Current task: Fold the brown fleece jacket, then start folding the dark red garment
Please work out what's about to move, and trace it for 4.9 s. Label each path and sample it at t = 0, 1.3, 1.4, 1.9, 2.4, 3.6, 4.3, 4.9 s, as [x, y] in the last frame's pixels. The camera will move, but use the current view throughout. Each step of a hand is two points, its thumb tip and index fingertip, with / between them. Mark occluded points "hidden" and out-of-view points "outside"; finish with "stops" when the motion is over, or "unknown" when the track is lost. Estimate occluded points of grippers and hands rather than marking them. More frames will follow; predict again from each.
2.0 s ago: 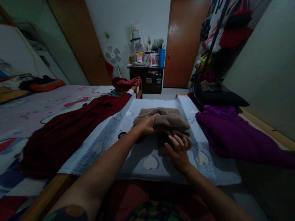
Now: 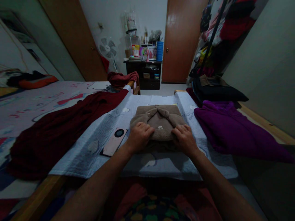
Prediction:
left hand: [151, 134]/[152, 134] [152, 152]/[156, 150] [152, 153]/[156, 151] [152, 149]/[156, 146] [150, 132]/[150, 123] [159, 127]/[158, 118] [148, 118]/[145, 110] [144, 121]/[138, 117]
right hand: [174, 135]/[171, 134] [166, 150]/[163, 150] [166, 150]/[163, 150] [165, 150]/[163, 150] [173, 129]/[173, 122] [161, 125]/[160, 117] [170, 117]/[172, 111] [173, 118]/[178, 116]

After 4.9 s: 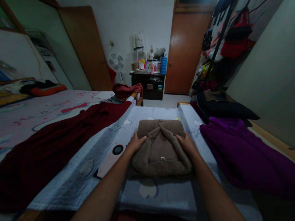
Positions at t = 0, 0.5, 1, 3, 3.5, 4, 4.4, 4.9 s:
brown fleece jacket: [162, 145] [163, 146] [163, 146] [162, 148] [161, 149] [162, 151] [162, 151] [161, 141]
left hand: [146, 136]/[139, 131] [140, 144]/[142, 143] [134, 157]/[137, 155] [161, 163]/[162, 163] [161, 163]/[160, 161] [157, 165]/[155, 160] [145, 156]/[144, 152] [140, 121]/[142, 122]
right hand: [177, 135]/[182, 132] [180, 136]/[180, 136] [182, 138]/[181, 138] [161, 122]/[165, 123] [162, 122]/[167, 121] [168, 127]/[170, 125] [175, 126]/[174, 126] [185, 141]/[183, 140]

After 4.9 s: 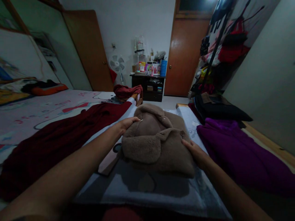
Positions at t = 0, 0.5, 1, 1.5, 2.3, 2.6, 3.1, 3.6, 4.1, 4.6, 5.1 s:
brown fleece jacket: [159, 140] [155, 151] [155, 152] [154, 153] [155, 153] stops
right hand: [182, 140]/[180, 140] [177, 164]/[178, 159] [163, 152]/[164, 139] [163, 151]/[163, 140] [163, 151]/[163, 140] [162, 151]/[163, 140] [156, 140]/[157, 134] [155, 142]/[157, 136] stops

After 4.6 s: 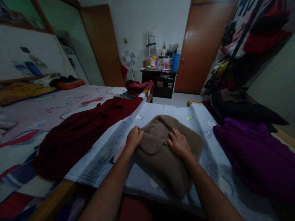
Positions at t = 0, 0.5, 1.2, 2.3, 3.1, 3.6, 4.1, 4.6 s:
left hand: [142, 131]/[140, 130] [146, 129]/[144, 128] [161, 136]/[160, 128] [166, 129]/[162, 120] [163, 142]/[159, 142] [165, 138]/[158, 139] [164, 138]/[158, 138] [164, 139]/[159, 136]
right hand: [168, 140]/[169, 133] [167, 140]/[169, 133] [167, 140]/[170, 131] [167, 140]/[169, 132] [175, 135]/[172, 130] [173, 140]/[174, 131] [175, 138]/[175, 132] [172, 142]/[166, 134]

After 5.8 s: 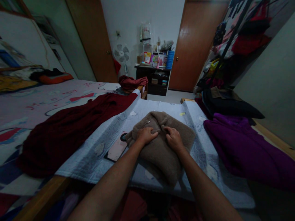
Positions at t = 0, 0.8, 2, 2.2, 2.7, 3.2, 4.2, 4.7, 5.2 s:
left hand: [157, 133]/[153, 132] [160, 133]/[164, 130] [162, 133]/[165, 127] [162, 133]/[165, 127] [160, 131]/[162, 130] [161, 130]/[165, 130] [162, 134]/[164, 129] [157, 135]/[157, 128] [147, 139]/[156, 132]
right hand: [168, 135]/[163, 129] [166, 136]/[164, 130] [178, 131]/[178, 126] [177, 131]/[177, 126] [176, 131]/[174, 128] [173, 133]/[169, 129] [169, 134]/[165, 130] stops

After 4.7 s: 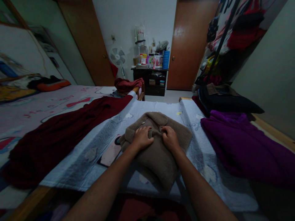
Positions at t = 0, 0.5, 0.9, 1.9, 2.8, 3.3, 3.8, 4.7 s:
left hand: [151, 137]/[152, 129] [141, 141]/[150, 133] [129, 147]/[139, 132] [151, 141]/[148, 132] [135, 146]/[129, 136] [135, 149]/[133, 146] [144, 148]/[143, 147] [136, 137]/[138, 135]
right hand: [165, 134]/[161, 131] [164, 135]/[160, 131] [163, 136]/[159, 130] [156, 127]/[159, 120] [163, 122]/[161, 121] [168, 123]/[170, 124] unknown

